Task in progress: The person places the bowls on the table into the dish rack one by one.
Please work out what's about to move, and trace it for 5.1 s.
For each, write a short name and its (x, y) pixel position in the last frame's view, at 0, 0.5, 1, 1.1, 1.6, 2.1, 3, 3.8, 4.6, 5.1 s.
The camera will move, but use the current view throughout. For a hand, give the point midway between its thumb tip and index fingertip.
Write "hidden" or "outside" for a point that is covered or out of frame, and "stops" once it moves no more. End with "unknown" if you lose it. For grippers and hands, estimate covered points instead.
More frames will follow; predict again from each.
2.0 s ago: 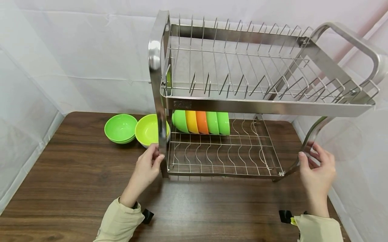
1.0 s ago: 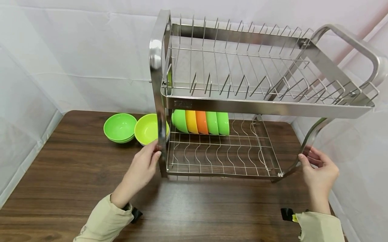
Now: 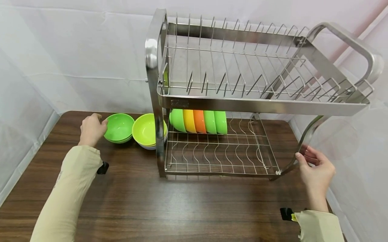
green plastic bowl: (119, 127) (118, 126) (118, 127) (118, 127) (115, 124) (111, 133) (146, 189) (188, 200) (193, 198) (222, 159)
left hand: (112, 118) (112, 126) (111, 127) (111, 126) (106, 119) (100, 124) (139, 169) (181, 175) (187, 174) (169, 152)
right hand: (303, 149) (302, 149) (302, 150) (302, 150) (302, 150) (302, 151) (301, 151) (214, 206) (209, 215) (233, 179)

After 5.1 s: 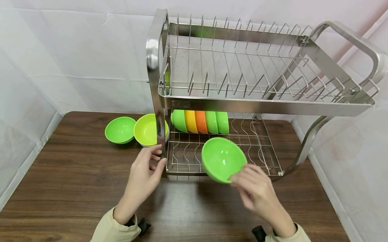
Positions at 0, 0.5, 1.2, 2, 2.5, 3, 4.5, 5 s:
green plastic bowl: (224, 160) (249, 124) (243, 120) (235, 123) stops
left hand: (170, 152) (168, 150) (169, 153) (169, 153) (168, 153) (168, 154) (168, 154) (150, 138)
right hand: (235, 179) (259, 131) (253, 115) (239, 122) (238, 124) (243, 122) (304, 150) (304, 150)

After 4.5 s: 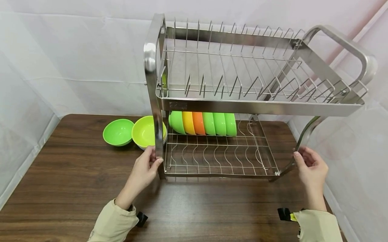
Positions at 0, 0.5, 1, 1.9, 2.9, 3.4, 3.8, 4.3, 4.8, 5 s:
green plastic bowl: (118, 132) (118, 132) (118, 132) (119, 132) (110, 160) (141, 190) (176, 201) (200, 196) (202, 193) (205, 192)
left hand: (167, 155) (148, 139) (111, 125) (113, 135) (102, 151) (135, 172) (170, 180) (193, 175) (196, 172) (197, 172)
right hand: (299, 149) (299, 149) (298, 149) (298, 149) (299, 149) (300, 150) (299, 150) (274, 158) (216, 213) (221, 211)

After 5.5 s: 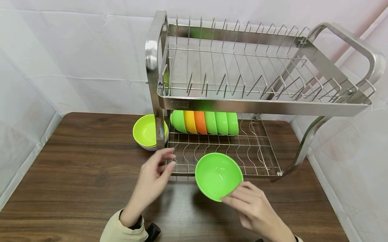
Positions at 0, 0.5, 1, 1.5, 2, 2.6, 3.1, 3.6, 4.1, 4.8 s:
green plastic bowl: (219, 177) (245, 143) (258, 123) (251, 122) (246, 124) stops
left hand: (181, 155) (167, 147) (167, 148) (168, 149) (168, 149) (168, 149) (168, 151) (168, 151) (168, 151) (162, 145)
right hand: (232, 197) (252, 160) (269, 125) (262, 119) (253, 123) (249, 123) (252, 123) (284, 130) (312, 144) (307, 147)

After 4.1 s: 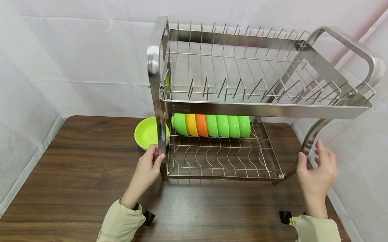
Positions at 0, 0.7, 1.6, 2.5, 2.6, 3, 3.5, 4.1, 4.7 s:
lime yellow-green plastic bowl: (150, 133) (150, 133) (151, 133) (148, 132) (146, 132) (136, 141) (127, 179) (161, 203) (187, 210)
left hand: (169, 153) (163, 147) (144, 131) (141, 125) (140, 124) (130, 129) (125, 158) (160, 178) (188, 182)
right hand: (311, 146) (307, 149) (307, 151) (306, 152) (306, 152) (306, 152) (306, 152) (289, 156) (198, 232)

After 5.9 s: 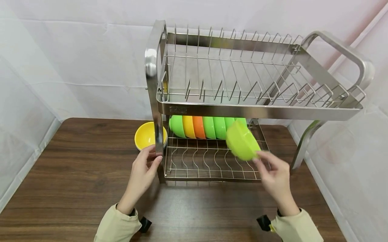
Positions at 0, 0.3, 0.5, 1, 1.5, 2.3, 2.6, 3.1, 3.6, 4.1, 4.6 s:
lime yellow-green plastic bowl: (243, 141) (261, 129) (261, 128) (256, 128) (253, 128) stops
left hand: (165, 150) (166, 152) (167, 152) (167, 152) (168, 151) (168, 152) (168, 152) (167, 153) (167, 154) (153, 135) (145, 128)
right hand: (256, 153) (271, 133) (272, 127) (264, 124) (259, 126) (263, 127) (270, 129) (297, 151) stops

